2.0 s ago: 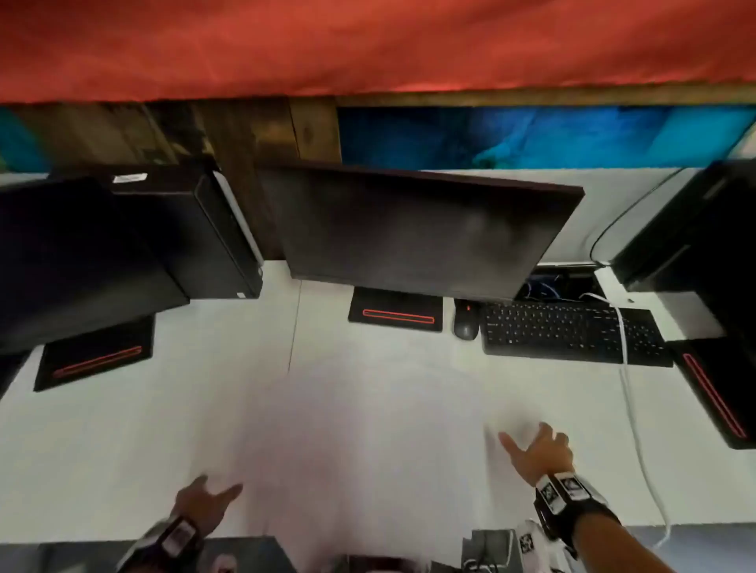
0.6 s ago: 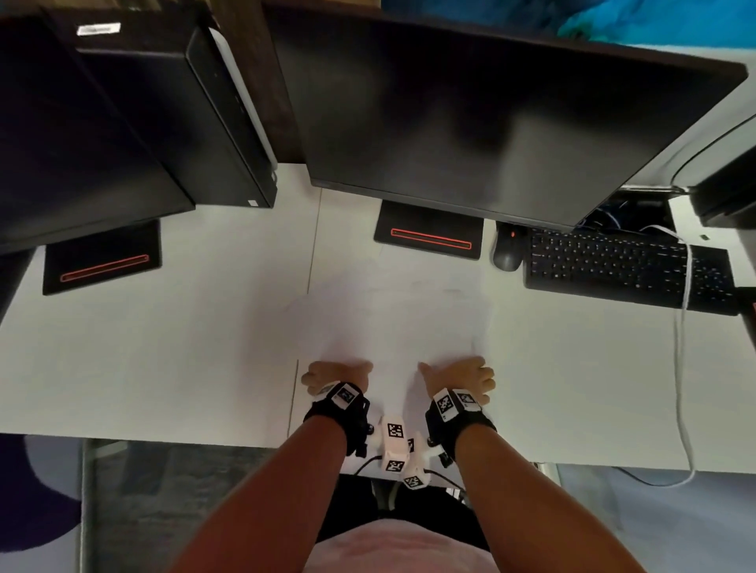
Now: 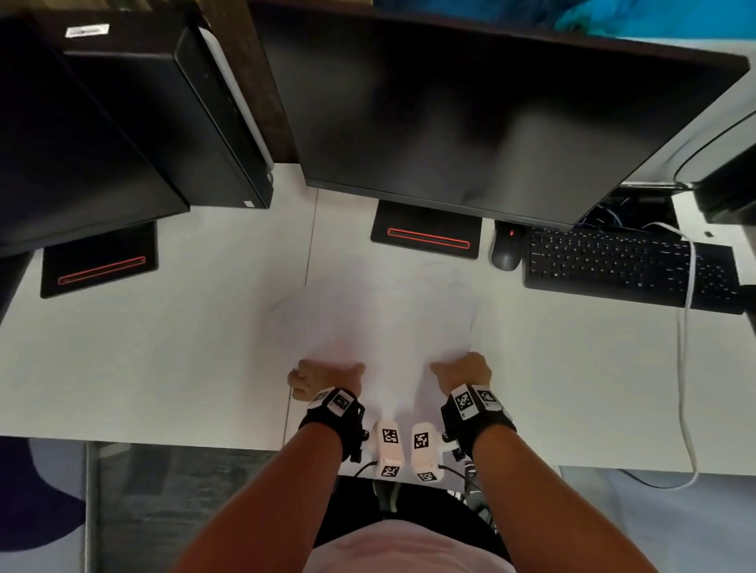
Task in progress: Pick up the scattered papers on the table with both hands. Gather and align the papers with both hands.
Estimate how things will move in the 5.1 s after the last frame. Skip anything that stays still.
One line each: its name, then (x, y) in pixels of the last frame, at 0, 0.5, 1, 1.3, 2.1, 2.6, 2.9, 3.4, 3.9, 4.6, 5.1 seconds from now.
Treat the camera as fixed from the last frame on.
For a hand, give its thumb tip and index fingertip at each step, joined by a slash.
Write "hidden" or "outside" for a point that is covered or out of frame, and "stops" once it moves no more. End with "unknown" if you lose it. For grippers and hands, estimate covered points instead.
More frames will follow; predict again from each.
stack of white papers: (384, 351) (395, 352) (396, 347) (396, 341) (392, 353) (391, 342) (398, 267) (398, 256) (419, 246) (404, 289) (404, 285)
left hand: (363, 370)/(315, 372) (358, 357)/(319, 361) (364, 348)/(327, 350) (358, 339)/(314, 351) (357, 342)/(332, 353) (353, 353)/(344, 348) (338, 341)/(332, 312) (327, 315)/(312, 281) (331, 315)/(320, 282) (337, 293)/(323, 270) (343, 308)/(332, 278)
right hand: (433, 368)/(452, 370) (435, 364)/(447, 358) (429, 361)/(453, 346) (447, 358)/(457, 342) (435, 375)/(437, 362) (432, 369)/(437, 350) (443, 333)/(459, 324) (468, 307)/(469, 284) (477, 301)/(487, 289) (470, 315)/(474, 298) (458, 318)/(468, 296)

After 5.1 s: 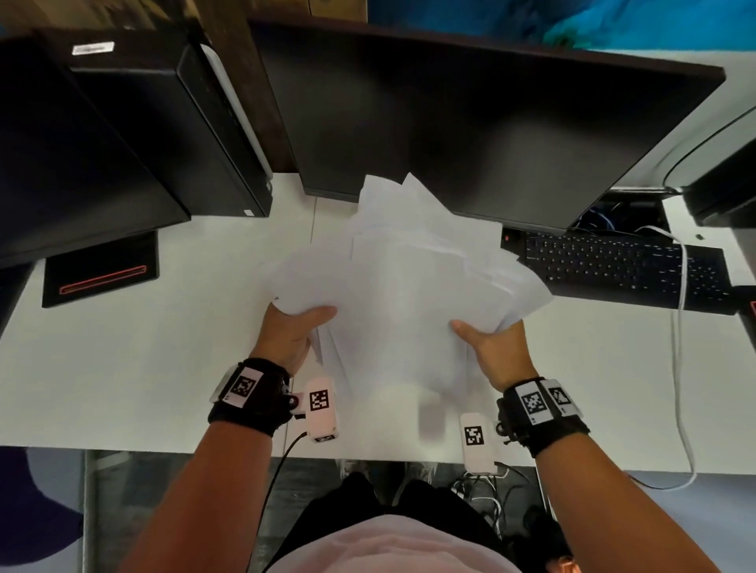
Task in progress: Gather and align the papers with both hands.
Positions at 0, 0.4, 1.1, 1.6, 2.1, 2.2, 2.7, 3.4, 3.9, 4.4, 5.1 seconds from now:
stack of white papers: (402, 289) (396, 292) (405, 281) (409, 295) (405, 284) (406, 283) (398, 273) (410, 283) (409, 292) (414, 285) (408, 292)
left hand: (342, 313)/(331, 283) (323, 288)/(312, 256) (328, 302)/(319, 276) (322, 303)/(311, 284) (325, 301)/(337, 264) (322, 295)/(329, 252) (337, 287)/(321, 266) (346, 286)/(337, 256) (355, 305)/(335, 274) (362, 312)/(354, 309) (353, 288)/(334, 243)
right hand: (455, 321)/(464, 299) (463, 319)/(468, 302) (463, 318)/(471, 301) (473, 317)/(479, 296) (457, 321)/(464, 302) (458, 320)/(464, 301) (463, 311)/(464, 297) (452, 305)/(459, 286) (456, 308)/(462, 287) (457, 308)/(467, 282) (455, 309)/(455, 289)

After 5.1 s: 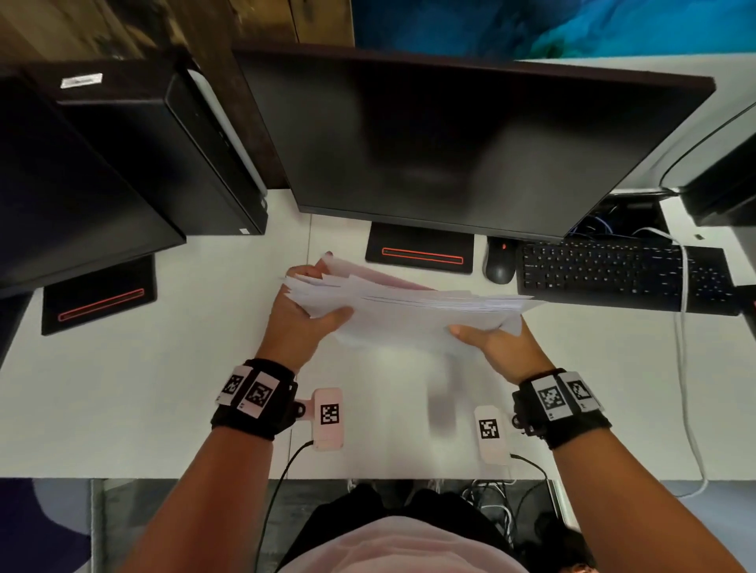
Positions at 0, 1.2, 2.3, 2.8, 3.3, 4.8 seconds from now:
left hand: (349, 309)/(328, 264) (374, 246)/(310, 241) (371, 326)/(348, 284) (369, 335)/(351, 314) (331, 336)/(326, 323) (356, 290)/(341, 285)

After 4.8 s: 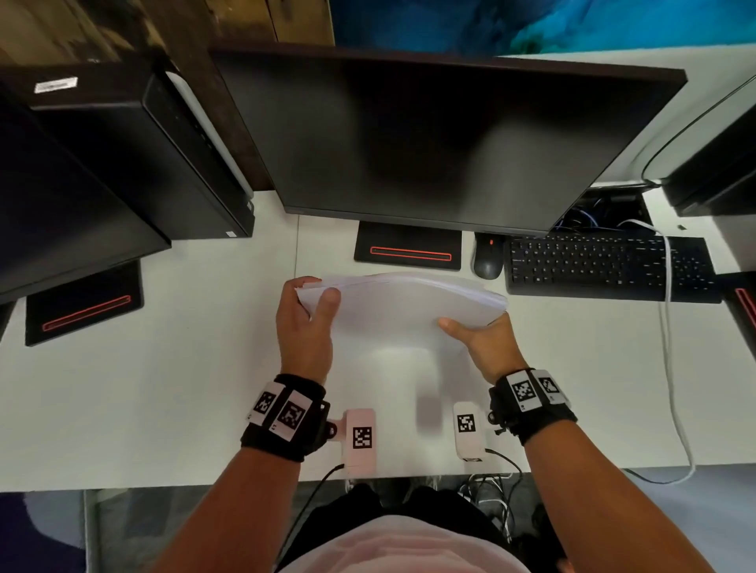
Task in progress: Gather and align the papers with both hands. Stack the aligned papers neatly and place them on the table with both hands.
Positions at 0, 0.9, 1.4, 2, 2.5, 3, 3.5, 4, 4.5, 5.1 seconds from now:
left hand: (341, 289)/(327, 285) (468, 318)/(455, 280) (421, 272)/(374, 215) (285, 296)/(308, 285) (311, 271)/(315, 270) (346, 316)/(324, 283) (341, 333)/(346, 313) (351, 341)/(351, 319) (334, 265)/(330, 280) (301, 275)/(344, 296)
right hand: (440, 321)/(448, 298) (436, 317)/(430, 306) (437, 311)/(438, 291) (430, 318)/(436, 301) (425, 323)/(434, 301) (422, 317)/(432, 304) (434, 322)/(441, 307) (431, 327)/(443, 310) (432, 330)/(444, 313) (434, 324)/(442, 314)

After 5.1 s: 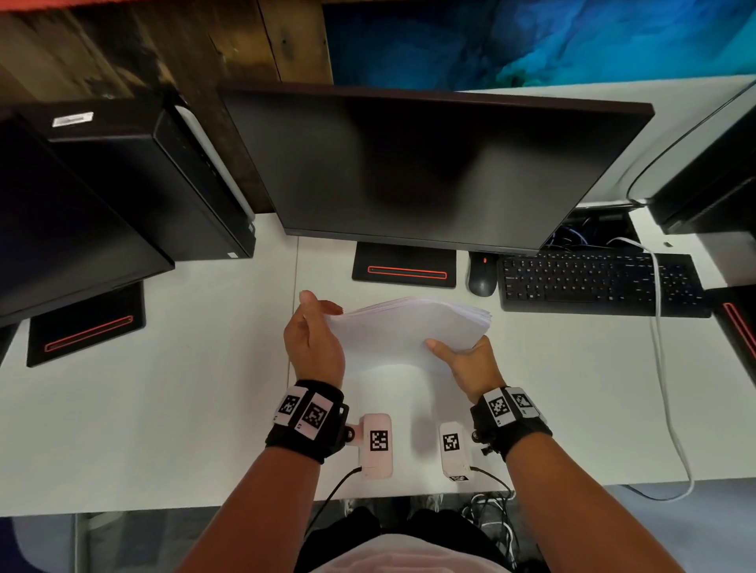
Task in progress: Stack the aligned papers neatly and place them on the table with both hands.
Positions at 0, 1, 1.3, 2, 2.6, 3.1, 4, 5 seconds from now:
stack of white papers: (402, 333) (395, 326) (402, 301) (391, 351) (388, 347) (381, 343) (405, 309) (399, 342)
left hand: (300, 294)/(342, 315) (337, 310)/(338, 299) (325, 305)/(327, 289) (328, 358)/(314, 370) (327, 365)/(330, 361) (347, 352)/(306, 280) (354, 322)/(344, 307) (314, 302)/(327, 323)
right hand: (430, 341)/(437, 331) (468, 333)/(519, 290) (462, 327)/(466, 304) (444, 356)/(448, 351) (436, 361)/(442, 353) (439, 340)/(434, 335) (447, 323)/(456, 303) (422, 348)/(431, 327)

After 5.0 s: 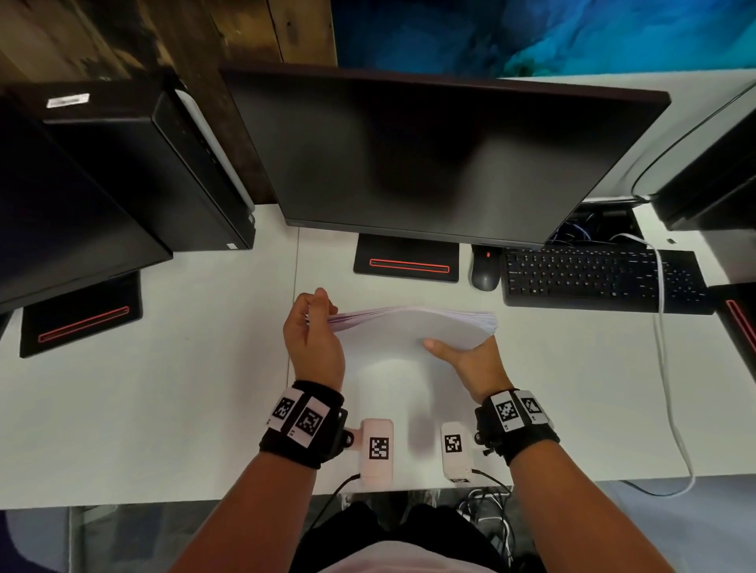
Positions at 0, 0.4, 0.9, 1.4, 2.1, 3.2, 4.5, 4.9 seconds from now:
stack of white papers: (404, 334) (401, 335) (400, 333) (393, 323) (403, 328) (402, 328) (404, 348) (401, 341)
left hand: (318, 292)/(331, 314) (297, 286)/(326, 310) (324, 283)/(320, 292) (457, 350)/(460, 298) (441, 316)/(395, 238) (341, 338)/(338, 312) (350, 342)/(349, 344) (331, 348)/(333, 344)
right hand: (426, 341)/(435, 320) (428, 342)/(435, 325) (431, 337)/(435, 322) (433, 341)/(431, 323) (429, 335)/(432, 319) (439, 335)/(443, 327) (461, 348)/(464, 339) (470, 332)/(466, 317)

